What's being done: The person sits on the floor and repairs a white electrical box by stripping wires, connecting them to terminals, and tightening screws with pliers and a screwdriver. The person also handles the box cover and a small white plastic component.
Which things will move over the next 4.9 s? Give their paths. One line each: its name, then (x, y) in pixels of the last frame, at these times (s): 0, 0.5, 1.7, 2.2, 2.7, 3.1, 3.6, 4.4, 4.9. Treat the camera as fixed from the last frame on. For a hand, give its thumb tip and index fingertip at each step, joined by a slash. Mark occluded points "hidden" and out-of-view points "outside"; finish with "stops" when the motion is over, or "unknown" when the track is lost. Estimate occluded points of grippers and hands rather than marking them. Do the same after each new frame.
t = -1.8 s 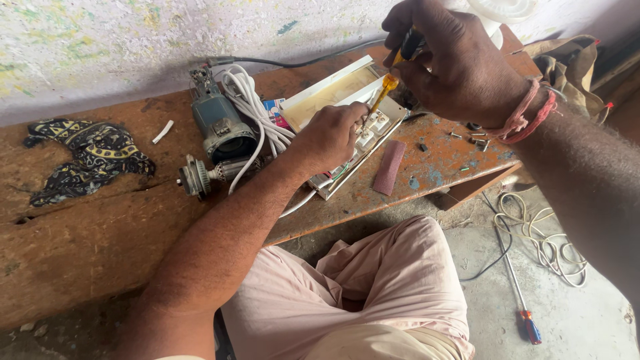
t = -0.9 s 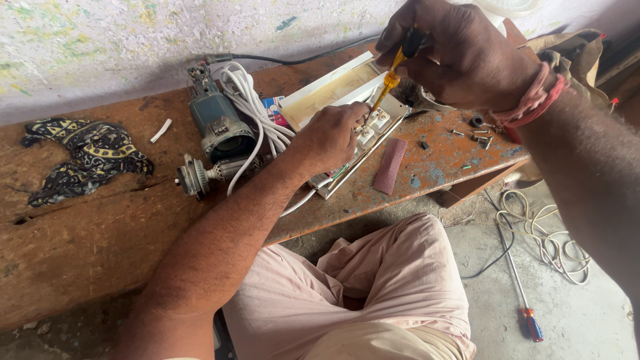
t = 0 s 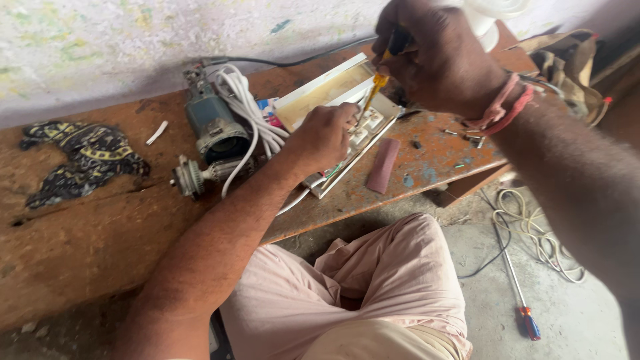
yellow screwdriver with black grip: (383, 74) (423, 62) (400, 71) (402, 65) (399, 63) (427, 50) (416, 74) (413, 75) (400, 56)
left hand: (344, 132)/(356, 112) (345, 135)/(361, 103) (350, 139)/(366, 103) (346, 138)/(361, 105) stops
right hand: (383, 65)/(384, 40) (427, 52)/(446, 16) (402, 63)/(402, 20) (408, 55)/(408, 21) (395, 53)/(402, 5) (438, 30)/(455, 19) (421, 62)/(451, 23) (414, 64)/(438, 26) (406, 39)/(401, 27)

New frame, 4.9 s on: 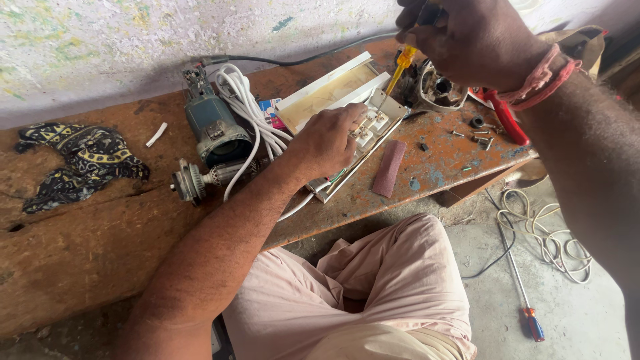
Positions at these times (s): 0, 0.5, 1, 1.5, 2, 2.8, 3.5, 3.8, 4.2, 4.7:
yellow screwdriver with black grip: (407, 55) (409, 56) (411, 59) (550, 116) (461, 127) (465, 134) stops
white plastic wire spool: (488, 15) (488, 15) (488, 15) (488, 15) (488, 15) (488, 15) (488, 15) outside outside outside
left hand: (350, 136)/(362, 108) (348, 138)/(361, 113) (346, 135)/(360, 109) (341, 120)/(361, 97) (340, 121)/(359, 100) (339, 120)/(355, 100) (338, 119)/(353, 100) (337, 119)/(352, 101) (366, 106)/(374, 73) (541, 129)/(550, 104)
right hand: (412, 36)/(407, 24) (410, 34)/(413, 24) (416, 41)/(427, 20) (559, 128)/(565, 126) (454, 164)/(450, 150) (532, 33)/(532, 28) (525, 7)/(503, 31) outside outside outside

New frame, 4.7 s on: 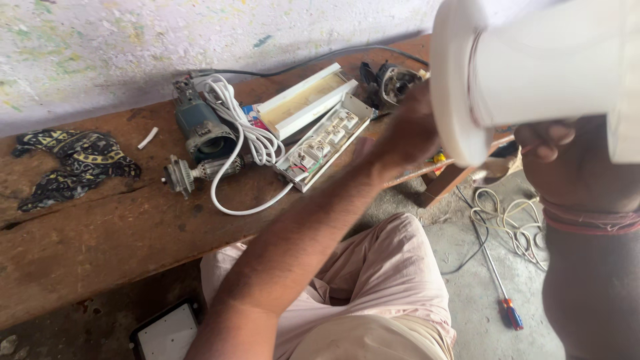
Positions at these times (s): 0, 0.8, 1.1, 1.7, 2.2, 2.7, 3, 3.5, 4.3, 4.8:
white plastic wire spool: (545, 72) (507, 31) (458, 38) (455, 42) stops
red-handled pliers: (456, 98) (456, 98) (456, 98) (447, 95) (481, 118) (465, 117) (468, 116) (476, 107) (494, 117) (494, 117)
thin copper wire: (472, 82) (388, 148) (354, 104) (361, 71) (365, 72) (371, 77) (373, 79) (399, 141) (359, 195) (363, 177)
left hand: (475, 107)/(481, 88) (332, 202)/(341, 199) (318, 148)/(329, 152) (320, 102)/(333, 107) (319, 109)/(330, 115) (318, 119)/(329, 123) (316, 122)/(327, 126) (343, 174)/(355, 177) (328, 211)/(330, 211) (327, 212)/(331, 214)
right hand: (628, 90)/(586, 97) (522, 31)/(511, 25) (480, 19)/(468, 29) (445, 113)/(458, 104) (483, 126)/(480, 133) (471, 126)/(455, 125) (470, 122)/(458, 123) (465, 120)/(467, 127) (394, 208)/(384, 173) (406, 131)/(405, 147)

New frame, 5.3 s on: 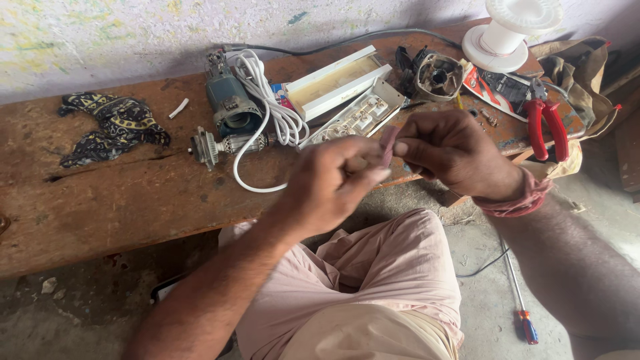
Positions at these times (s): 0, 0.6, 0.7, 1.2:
thin copper wire: (390, 158) (381, 143) (380, 140) (370, 139)
left hand: (380, 172)/(374, 160) (370, 130)/(367, 135) (370, 122)/(364, 128) (343, 102)/(340, 110)
right hand: (399, 147)/(402, 156) (393, 147)/(381, 157) (391, 150)/(379, 161) (398, 166)/(391, 177)

